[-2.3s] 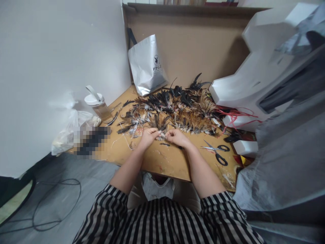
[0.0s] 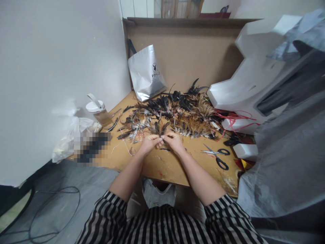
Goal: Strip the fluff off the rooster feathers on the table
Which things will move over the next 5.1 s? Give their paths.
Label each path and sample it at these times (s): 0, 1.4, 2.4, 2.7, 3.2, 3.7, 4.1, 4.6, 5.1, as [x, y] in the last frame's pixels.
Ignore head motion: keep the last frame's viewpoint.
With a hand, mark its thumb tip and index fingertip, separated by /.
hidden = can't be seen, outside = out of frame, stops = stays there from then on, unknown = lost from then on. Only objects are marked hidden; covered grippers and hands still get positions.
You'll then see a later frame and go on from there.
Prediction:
small bunch of brown and black rooster feathers: [161, 131] [152, 126] [158, 129] [157, 129] [158, 129] stops
left hand: [162, 139]/[163, 142] [155, 133]/[155, 133] [160, 136]/[160, 138] [160, 137]/[160, 139] [159, 136]/[160, 137] [161, 137]/[162, 140] [160, 136]/[161, 137] [162, 138]/[162, 140] [162, 138]/[163, 141]
right hand: [162, 136]/[164, 139] [169, 140]/[169, 143] [162, 135]/[162, 135] stops

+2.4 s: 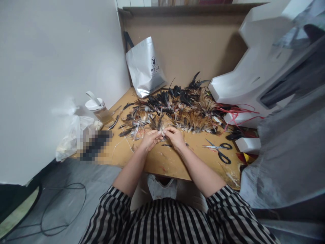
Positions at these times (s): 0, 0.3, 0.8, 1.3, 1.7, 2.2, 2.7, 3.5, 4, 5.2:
small bunch of brown and black rooster feathers: [159, 125] [159, 125] [159, 125] [160, 126] [160, 125] [160, 126] [161, 126] [157, 124] [157, 124] [121, 124]
left hand: [161, 133]/[162, 134] [162, 134]/[162, 135] [161, 132]/[162, 133] [162, 134]/[163, 136] [162, 133]/[163, 133] [163, 134]/[163, 137] [164, 134]/[165, 137] [160, 131]/[160, 134] [161, 131]/[159, 135] [129, 127]/[129, 127]

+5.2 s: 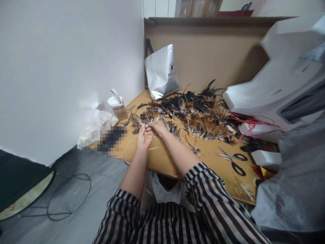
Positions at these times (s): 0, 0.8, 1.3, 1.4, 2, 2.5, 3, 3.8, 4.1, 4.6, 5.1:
small bunch of brown and black rooster feathers: [138, 121] [173, 121] [185, 126] [185, 126] [185, 126] [183, 127] stops
thin white binding strip: hidden [191, 129] [184, 137] [185, 136] [183, 138] [184, 138] [184, 138] [183, 140] [184, 141] [183, 139] [185, 134]
left hand: [144, 125]/[145, 125] [175, 129]/[175, 130] [187, 134]/[184, 135] [187, 133]/[183, 135] [186, 134]/[182, 136] stops

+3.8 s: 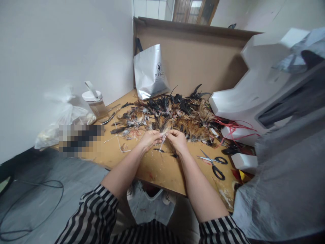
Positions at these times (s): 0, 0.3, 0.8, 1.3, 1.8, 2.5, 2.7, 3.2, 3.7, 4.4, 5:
small bunch of brown and black rooster feathers: [162, 127] [163, 126] [163, 126] [162, 127] [159, 125] [154, 122] [157, 124] [163, 127] [164, 128] [161, 126] [161, 127]
thin white binding strip: [163, 141] [164, 142] [163, 141] [165, 135] [169, 129] [168, 158] [167, 162] stops
left hand: [165, 134]/[164, 137] [166, 136]/[165, 138] [166, 136]/[164, 139] [164, 135]/[164, 137] [161, 132]/[160, 133] [157, 128]/[157, 129] [160, 130]/[160, 132] [163, 134]/[164, 135] [164, 135]/[164, 137] [160, 134]/[161, 134] [160, 135]/[159, 135]
right hand: [166, 133]/[167, 135] [166, 134]/[166, 135] [165, 134]/[165, 136] [165, 134]/[165, 136] [168, 133]/[168, 135] [168, 156]/[168, 157] [165, 141]/[164, 140] [167, 131]/[167, 133] [167, 131]/[168, 133] [173, 128]/[174, 129] [177, 128]/[177, 130]

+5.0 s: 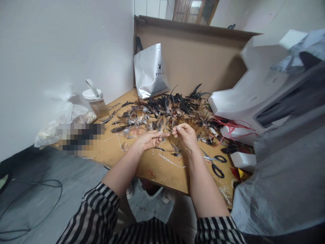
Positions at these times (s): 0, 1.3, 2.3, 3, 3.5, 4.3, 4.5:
small bunch of brown and black rooster feathers: [162, 126] [165, 129] [166, 132] [171, 126] [168, 128] [173, 129] [169, 127]
left hand: [161, 134]/[160, 134] [164, 139]/[165, 138] [167, 140]/[166, 142] [166, 133]/[166, 133] [164, 133]/[163, 131] [165, 132]/[164, 132] [163, 130]/[162, 129]
right hand: [178, 127]/[177, 129] [171, 129]/[171, 131] [168, 133]/[166, 135] [168, 133]/[167, 135] [166, 135]/[165, 137] [166, 133]/[165, 133] [166, 133]/[165, 134]

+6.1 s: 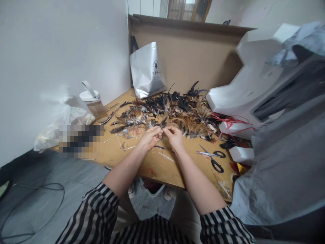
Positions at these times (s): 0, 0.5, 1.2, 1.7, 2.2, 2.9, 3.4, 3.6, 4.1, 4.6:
small bunch of brown and black rooster feathers: [163, 126] [164, 128] [170, 127] [167, 129] [167, 130] [169, 128] [167, 129] [168, 129] [165, 129] [166, 130]
left hand: [161, 130]/[160, 129] [164, 133]/[163, 131] [167, 134]/[166, 132] [165, 131]/[165, 133] [163, 130]/[165, 130] [165, 132]/[165, 129] [165, 131]/[165, 131] [165, 132]/[166, 132] [165, 133]/[163, 132] [166, 135]/[165, 134]
right hand: [164, 129]/[164, 131] [164, 130]/[164, 131] [170, 129]/[170, 130] [168, 131]/[169, 133] [167, 132]/[168, 133] [170, 129]/[171, 130] [167, 131]/[168, 132] [167, 132]/[167, 132] [167, 132]/[167, 134] [167, 132]/[166, 135]

